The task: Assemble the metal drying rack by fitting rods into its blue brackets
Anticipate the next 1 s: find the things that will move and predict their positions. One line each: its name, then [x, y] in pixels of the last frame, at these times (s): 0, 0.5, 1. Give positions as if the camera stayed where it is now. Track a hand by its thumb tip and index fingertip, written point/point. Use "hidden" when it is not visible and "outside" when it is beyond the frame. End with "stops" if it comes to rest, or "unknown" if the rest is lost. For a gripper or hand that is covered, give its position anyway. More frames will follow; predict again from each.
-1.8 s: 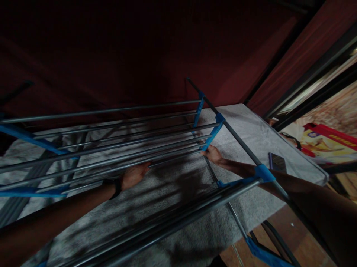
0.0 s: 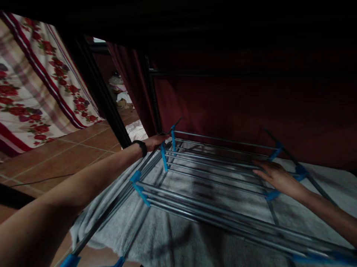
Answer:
right hand: [255, 171]/[249, 163] [259, 170]/[254, 169] [258, 169]/[253, 168]

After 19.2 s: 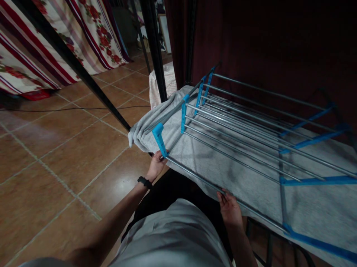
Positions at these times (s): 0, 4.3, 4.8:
metal drying rack with blue brackets: [243, 141] [223, 129] [223, 129]
grey metal rod: [220, 191] [230, 191] [230, 191]
left hand: [169, 159]/[169, 153] [229, 156]/[232, 154] [232, 154]/[234, 155]

